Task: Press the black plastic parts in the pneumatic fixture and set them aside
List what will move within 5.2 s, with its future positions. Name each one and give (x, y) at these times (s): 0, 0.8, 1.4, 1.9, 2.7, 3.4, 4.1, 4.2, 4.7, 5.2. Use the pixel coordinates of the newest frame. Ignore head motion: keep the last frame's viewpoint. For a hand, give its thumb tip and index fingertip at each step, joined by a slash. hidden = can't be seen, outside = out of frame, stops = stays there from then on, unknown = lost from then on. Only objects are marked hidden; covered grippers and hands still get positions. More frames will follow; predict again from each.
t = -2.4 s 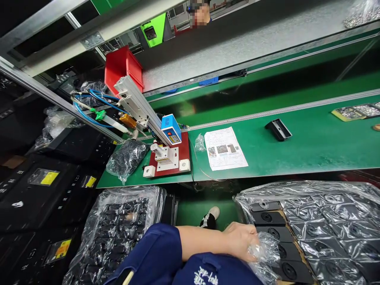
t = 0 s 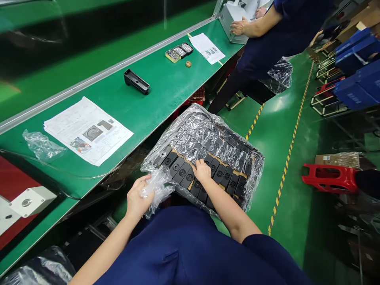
crumpled wad of clear plastic film: (157, 188) (161, 192) (165, 192) (179, 192) (173, 196) (124, 190) (144, 180) (149, 179) (153, 183) (158, 181)
left hand: (152, 189)/(150, 192) (156, 195)/(155, 196) (156, 197)/(155, 198) (168, 196)/(170, 194) (165, 191)/(168, 187) (114, 189)/(118, 186) (137, 180)/(140, 176) (141, 179)/(144, 176) (142, 186)/(147, 182) (147, 186)/(152, 180)
right hand: (194, 166)/(196, 165) (197, 165)/(196, 164) (192, 161)/(192, 163) (197, 158)/(197, 159) (175, 171)/(174, 172) (181, 155)/(181, 154) (181, 149)/(182, 149) (183, 149)/(183, 150) (177, 150)/(177, 149) (179, 148)/(178, 150)

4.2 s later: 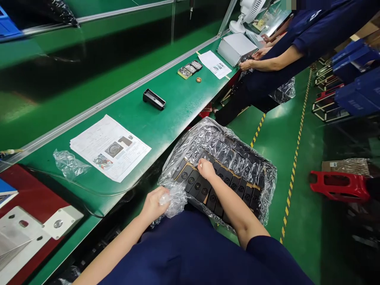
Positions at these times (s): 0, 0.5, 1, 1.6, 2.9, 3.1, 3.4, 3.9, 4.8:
crumpled wad of clear plastic film: (175, 199) (177, 203) (181, 200) (176, 199) (169, 201) (176, 198) (185, 196) (180, 195) (183, 193)
left hand: (166, 199)/(169, 196) (167, 206)/(172, 201) (170, 205)/(176, 199) (170, 195)/(170, 197) (159, 201)/(160, 200) (169, 197)/(170, 184) (179, 190)/(183, 184) (173, 199)/(175, 197) (176, 196)/(178, 194)
right hand: (199, 164)/(199, 165) (193, 164)/(192, 163) (197, 165)/(196, 166) (180, 182)/(173, 181) (190, 160)/(188, 161) (190, 165)/(188, 166) (185, 184)/(187, 184) (202, 142)/(199, 141) (205, 144)/(203, 143)

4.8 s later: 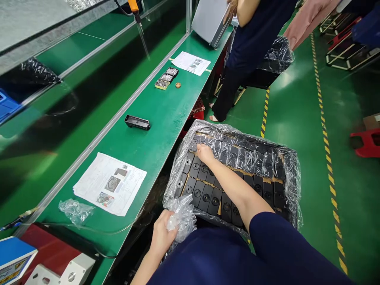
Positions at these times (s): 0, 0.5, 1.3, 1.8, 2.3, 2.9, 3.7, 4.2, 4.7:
crumpled wad of clear plastic film: (183, 217) (190, 213) (197, 214) (182, 209) (185, 213) (188, 212) (198, 198) (197, 204) (203, 202)
left hand: (175, 223)/(177, 219) (181, 216)/(184, 212) (189, 217)/(189, 220) (175, 212)/(174, 212) (179, 214)/(177, 217) (180, 213)/(180, 211) (191, 204)/(194, 197) (189, 210)/(192, 203) (193, 207)/(197, 200)
right hand: (199, 151)/(197, 150) (200, 150)/(197, 151) (197, 158)/(199, 158) (212, 158)/(213, 155) (213, 158)/(212, 159) (215, 159)/(213, 159) (217, 159)/(217, 157) (223, 164)/(219, 163) (226, 159)/(223, 159)

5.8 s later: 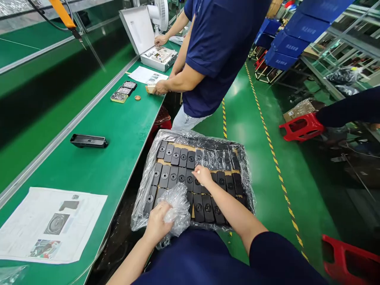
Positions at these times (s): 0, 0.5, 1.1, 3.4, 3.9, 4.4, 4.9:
crumpled wad of clear plastic film: (176, 208) (171, 216) (179, 199) hidden hidden (167, 259) (195, 232)
left hand: (168, 216)/(173, 213) (165, 221)/(167, 220) (177, 185)/(175, 174) unknown
right hand: (191, 175)/(192, 175) (199, 168)/(200, 164) (204, 170)/(203, 170) (202, 170)/(197, 167) unknown

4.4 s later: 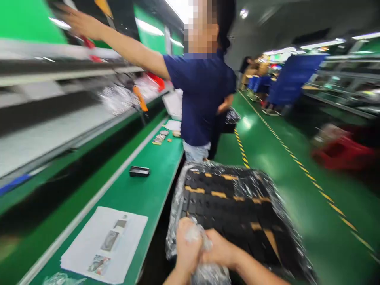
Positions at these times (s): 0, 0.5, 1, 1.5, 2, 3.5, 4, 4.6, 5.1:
crumpled wad of clear plastic film: (205, 257) (226, 245) (234, 235) (234, 235) (229, 236) (236, 239) stops
left hand: (198, 233)/(197, 231) (220, 221)/(215, 222) (224, 214)/(220, 220) (224, 215)/(220, 220) (219, 216)/(215, 217) (232, 227)/(233, 220) (232, 227)/(233, 228) (232, 230)/(233, 230) (232, 230)/(233, 232)
right hand: (196, 264)/(192, 253) (220, 228)/(219, 224) (239, 197)/(238, 198) (244, 198)/(240, 196) (246, 194)/(244, 194) (249, 203)/(247, 203) (259, 199)/(256, 196) (263, 199)/(260, 198) (263, 198)/(261, 197)

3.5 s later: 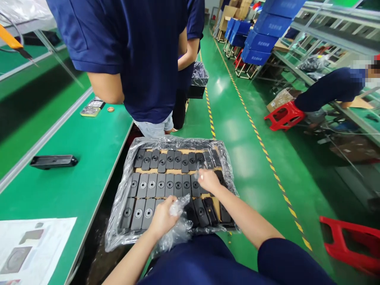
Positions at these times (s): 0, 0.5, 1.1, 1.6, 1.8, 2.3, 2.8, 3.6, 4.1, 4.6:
crumpled wad of clear plastic film: (177, 224) (180, 222) (180, 222) (180, 223) (179, 223) (192, 215) (173, 219) (179, 224) (173, 221) (169, 223)
left hand: (175, 212)/(178, 204) (176, 211)/(177, 213) (176, 213)/(177, 214) (176, 214)/(176, 216) (176, 214)/(178, 214) (189, 207)/(195, 197) (168, 205)/(168, 206) (174, 211)/(176, 204) (168, 211)/(170, 209) (163, 220)/(165, 217)
right hand: (200, 179)/(198, 179) (213, 171)/(211, 168) (217, 169)/(215, 168) (217, 169)/(215, 168) (215, 173)/(213, 172) (195, 207)/(193, 206) (214, 168)/(217, 165) (213, 175)/(212, 177) (191, 159)/(192, 160) unknown

